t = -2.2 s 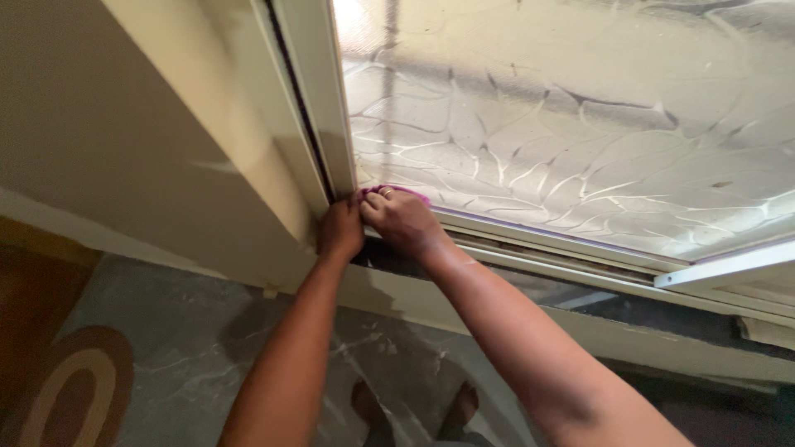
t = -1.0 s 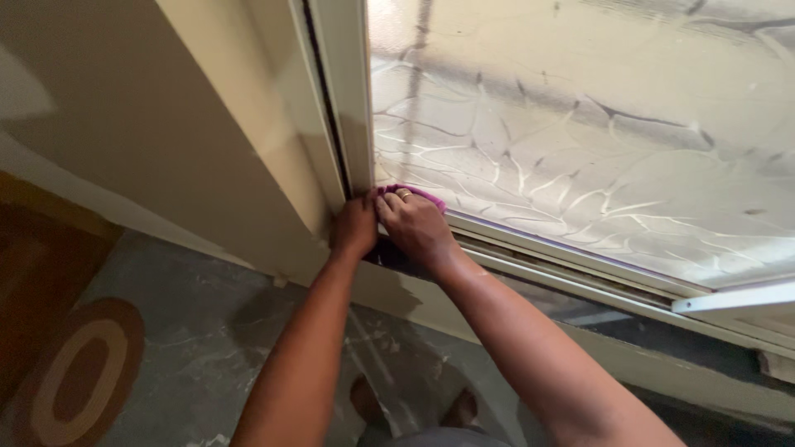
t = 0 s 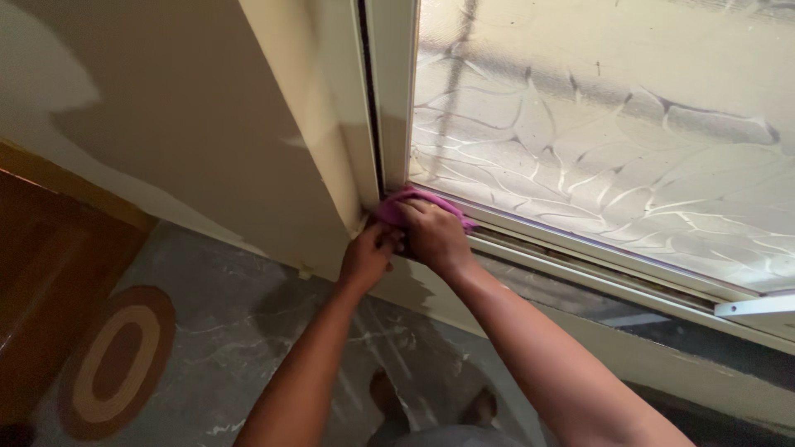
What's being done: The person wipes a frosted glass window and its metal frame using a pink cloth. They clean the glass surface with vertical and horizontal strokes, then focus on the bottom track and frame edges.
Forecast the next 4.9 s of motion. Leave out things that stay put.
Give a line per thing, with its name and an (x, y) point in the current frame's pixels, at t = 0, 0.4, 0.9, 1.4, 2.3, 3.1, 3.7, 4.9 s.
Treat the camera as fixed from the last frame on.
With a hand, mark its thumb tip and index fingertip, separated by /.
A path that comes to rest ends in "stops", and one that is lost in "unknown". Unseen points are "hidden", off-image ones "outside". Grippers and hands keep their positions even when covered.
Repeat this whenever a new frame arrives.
pink cloth: (420, 207) (418, 207) (483, 233) (531, 235) (427, 281) (395, 276) (386, 297) (401, 329)
left hand: (393, 235)/(397, 233) (389, 240)/(393, 245) (412, 219)/(401, 215) (474, 228)/(462, 220) (393, 258)/(407, 242) (375, 270)/(364, 257) (367, 286)/(365, 263) (358, 298)/(358, 269)
right hand: (400, 235)/(396, 209) (394, 241)/(395, 209) (512, 238)/(493, 216) (543, 229)/(546, 219) (439, 276)/(431, 257) (403, 261)/(406, 258) (398, 269)/(392, 259) (433, 277)/(419, 273)

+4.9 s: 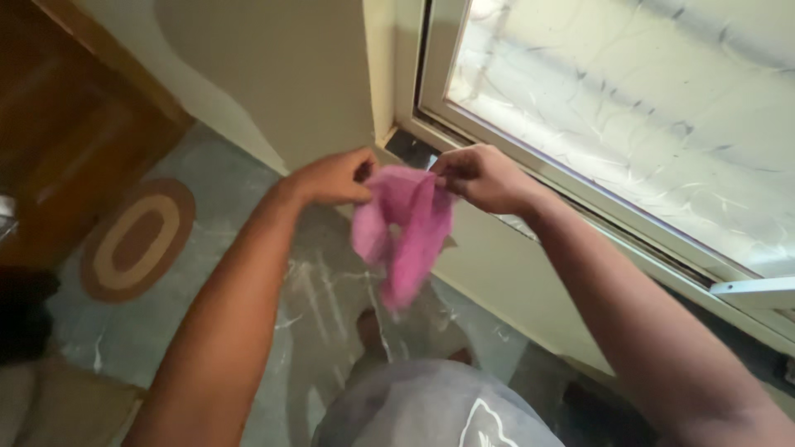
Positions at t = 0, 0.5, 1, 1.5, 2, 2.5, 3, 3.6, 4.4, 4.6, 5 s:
pink cloth: (404, 226) (502, 205) (476, 179) (499, 151) (477, 174) (494, 161) (531, 161) (555, 148) (598, 145) (604, 162) (625, 148)
left hand: (371, 190)/(376, 166) (508, 168)/(512, 175) (487, 141)/(499, 152) (463, 125)/(453, 147) (497, 149)/(500, 149) (475, 118)/(482, 118) (485, 117)/(487, 110) (503, 107)/(503, 107) (543, 75)/(541, 80) (549, 104)/(548, 93) (572, 119)/(585, 74)
right hand: (446, 180)/(433, 174) (545, 127)/(542, 114) (512, 169)/(514, 160) (553, 156)/(529, 148) (491, 201)/(484, 174) (553, 174)/(559, 171) (591, 170)/(592, 162) (635, 159)/(643, 151) (685, 135)/(688, 120) (693, 126)/(694, 100) (705, 155)/(708, 116)

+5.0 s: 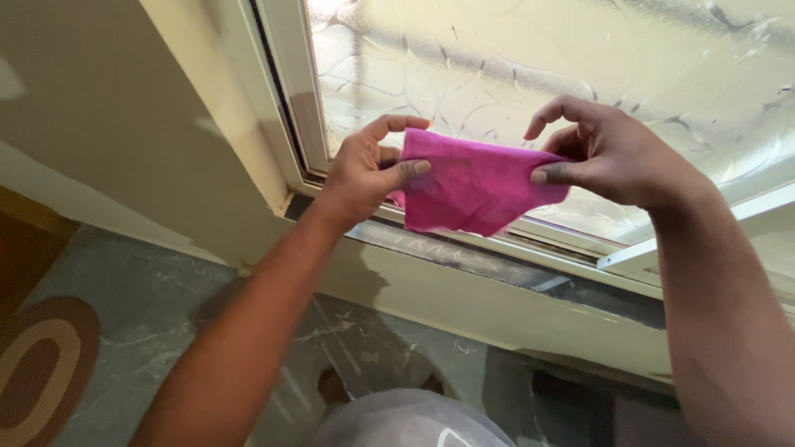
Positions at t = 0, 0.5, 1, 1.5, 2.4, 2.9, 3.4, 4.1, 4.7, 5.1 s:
pink cloth: (478, 183) (466, 191) (474, 162) (431, 264) (424, 200) (410, 212) (426, 226) (573, 215) (483, 238) (472, 227)
left hand: (426, 169)/(428, 127) (420, 155)/(425, 88) (409, 143)/(401, 59) (391, 222)/(430, 218) (373, 225)/(384, 204) (358, 191)/(363, 178) (388, 193)/(407, 189) (370, 178)/(373, 171) (338, 208)/(343, 193) (341, 204)/(344, 192)
right hand: (539, 175)/(531, 143) (536, 182)/(536, 162) (561, 150)/(545, 125) (484, 208)/(452, 212) (489, 211)/(522, 134) (499, 209)/(500, 129) (513, 240)/(507, 172) (567, 223)/(574, 220) (444, 244)/(464, 224) (453, 235)/(448, 223)

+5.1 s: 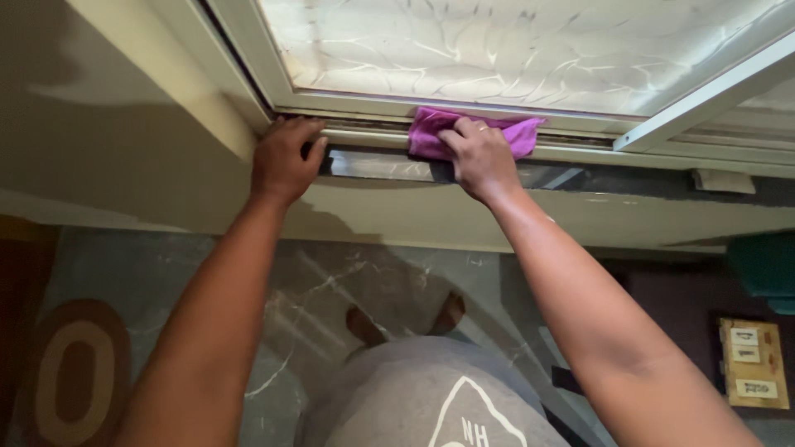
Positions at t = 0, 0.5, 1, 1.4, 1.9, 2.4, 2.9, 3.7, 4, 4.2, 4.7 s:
pink cloth: (473, 133) (559, 143) (541, 138) (494, 138) (602, 120) (505, 133) (505, 132) (482, 140) (453, 136) (411, 133) (470, 133)
left hand: (323, 138)/(322, 123) (336, 149)/(327, 124) (332, 144)/(325, 124) (329, 142)/(322, 127) (320, 140)/(322, 122) (324, 134)/(321, 125) (327, 137)/(320, 127) (320, 140)/(318, 126) (316, 140)/(317, 125) (315, 152)/(318, 136) (328, 150)/(319, 139)
right hand: (455, 147)/(446, 135) (574, 150)/(568, 139) (540, 149)/(529, 136) (497, 145)/(485, 134) (608, 133)/(606, 123) (497, 142)/(493, 146) (511, 141)/(504, 138) (456, 143)/(448, 138) (423, 142)/(415, 135) (397, 144)/(380, 128) (471, 144)/(459, 132)

